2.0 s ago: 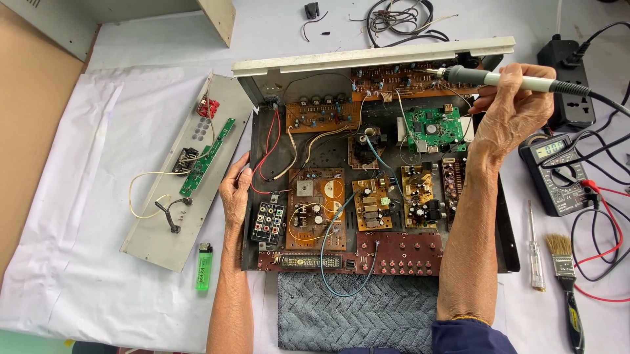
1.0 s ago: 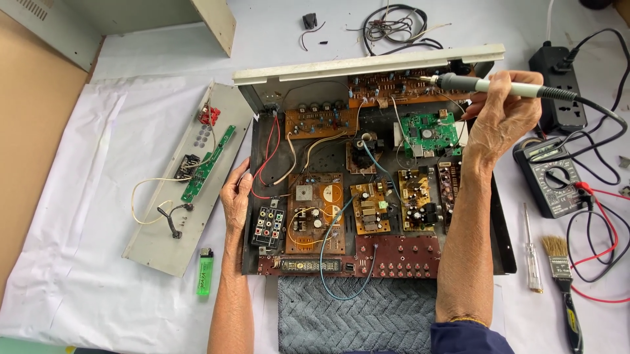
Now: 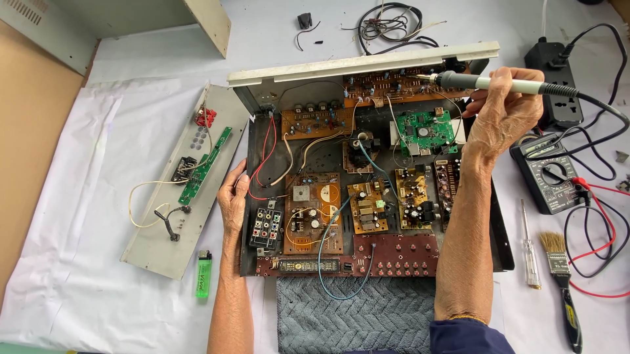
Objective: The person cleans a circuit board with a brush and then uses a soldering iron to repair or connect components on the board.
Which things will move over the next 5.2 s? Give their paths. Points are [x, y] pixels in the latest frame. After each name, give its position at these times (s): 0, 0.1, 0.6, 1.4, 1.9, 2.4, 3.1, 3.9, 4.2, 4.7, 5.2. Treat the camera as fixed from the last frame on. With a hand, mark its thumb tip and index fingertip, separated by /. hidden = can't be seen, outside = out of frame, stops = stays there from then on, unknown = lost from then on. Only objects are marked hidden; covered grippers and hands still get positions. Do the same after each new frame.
grey and white soldering iron: [493, 84] [493, 83] [488, 83] [503, 85] [511, 86] [502, 85] [512, 87] [515, 86] [513, 87] [513, 83] [514, 79]
right hand: [507, 69]/[497, 78] [506, 68]/[496, 78] [502, 68]/[493, 80] [520, 68]/[509, 79] [529, 70]/[517, 82] [518, 69]/[509, 85] [532, 70]/[518, 83] [536, 70]/[521, 82] [532, 71]/[518, 83] [522, 69]/[518, 79] [516, 68]/[513, 73]

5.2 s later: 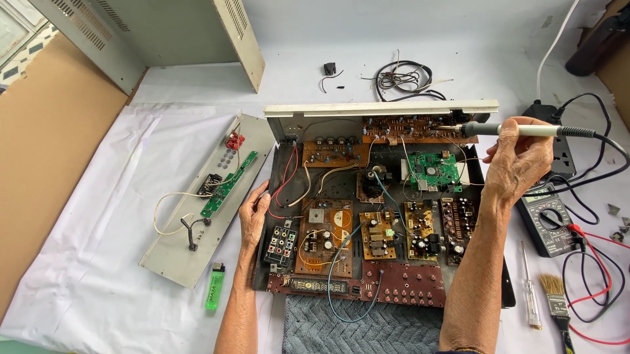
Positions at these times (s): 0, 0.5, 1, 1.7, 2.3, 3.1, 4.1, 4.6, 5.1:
grey and white soldering iron: [512, 130] [513, 128] [514, 130] [514, 130] [526, 133] [530, 133] [524, 132] [518, 133] [505, 131]
right hand: [513, 121]/[511, 125] [515, 118]/[512, 122] [512, 119]/[509, 123] [513, 119]/[510, 124] [531, 119]/[526, 126] [536, 121]/[531, 128] [526, 120]/[522, 133] [522, 120]/[516, 131] [507, 119]/[502, 128]

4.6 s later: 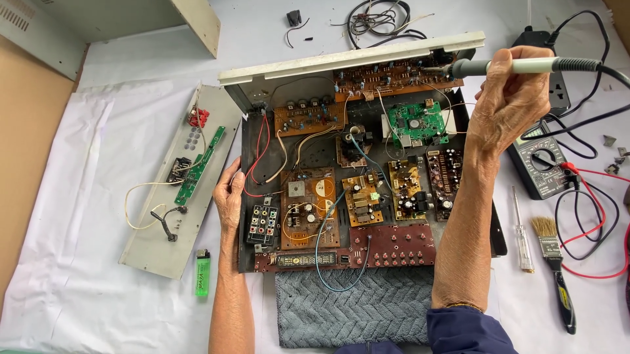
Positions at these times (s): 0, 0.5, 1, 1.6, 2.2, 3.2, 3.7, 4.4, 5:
grey and white soldering iron: [506, 67] [490, 67] [497, 67] [460, 68] [450, 68] [440, 68] [439, 68] [427, 70] [417, 71]
right hand: [510, 50]/[504, 65] [492, 52]/[487, 64] [500, 52]/[495, 64] [460, 53]/[454, 64] [450, 55]/[442, 66] [437, 55]/[434, 65] [436, 56]/[433, 64] [427, 58]/[422, 65] [411, 62]/[412, 67]

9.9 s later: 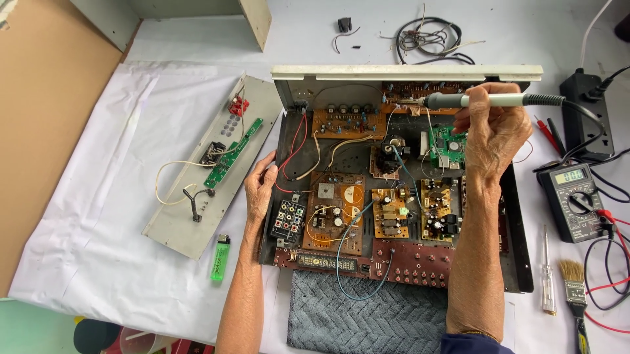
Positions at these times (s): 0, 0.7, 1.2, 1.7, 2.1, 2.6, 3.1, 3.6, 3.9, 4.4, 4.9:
grey and white soldering iron: [477, 100] [479, 103] [479, 102] [479, 102] [479, 102] [480, 102] [481, 101] [485, 101] [512, 101] [500, 101] [500, 101]
right hand: [479, 86]/[471, 96] [477, 87]/[470, 97] [478, 86]/[470, 96] [477, 87]/[470, 96] [477, 88]/[470, 97] [479, 89]/[470, 95] [480, 88]/[472, 96] [481, 90]/[477, 94] [519, 87]/[504, 95] [505, 88]/[491, 96] [505, 87]/[491, 96]

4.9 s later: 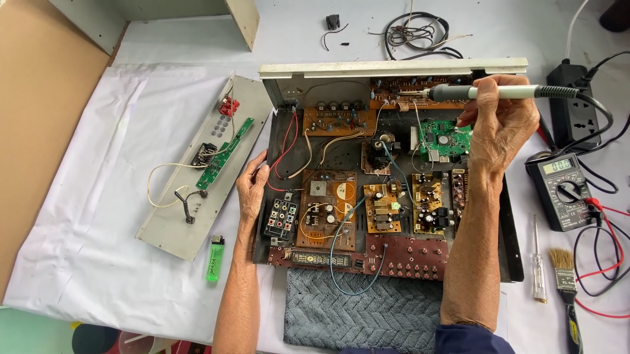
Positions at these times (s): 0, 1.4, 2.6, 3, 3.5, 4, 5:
grey and white soldering iron: [485, 92] [454, 96] [491, 94] [502, 94] [499, 94] [505, 95] [500, 96]
right hand: [489, 77]/[476, 87] [449, 82]/[451, 93] [494, 79]/[486, 89] [509, 80]/[497, 88] [504, 80]/[493, 90] [512, 80]/[500, 89] [505, 80]/[495, 90]

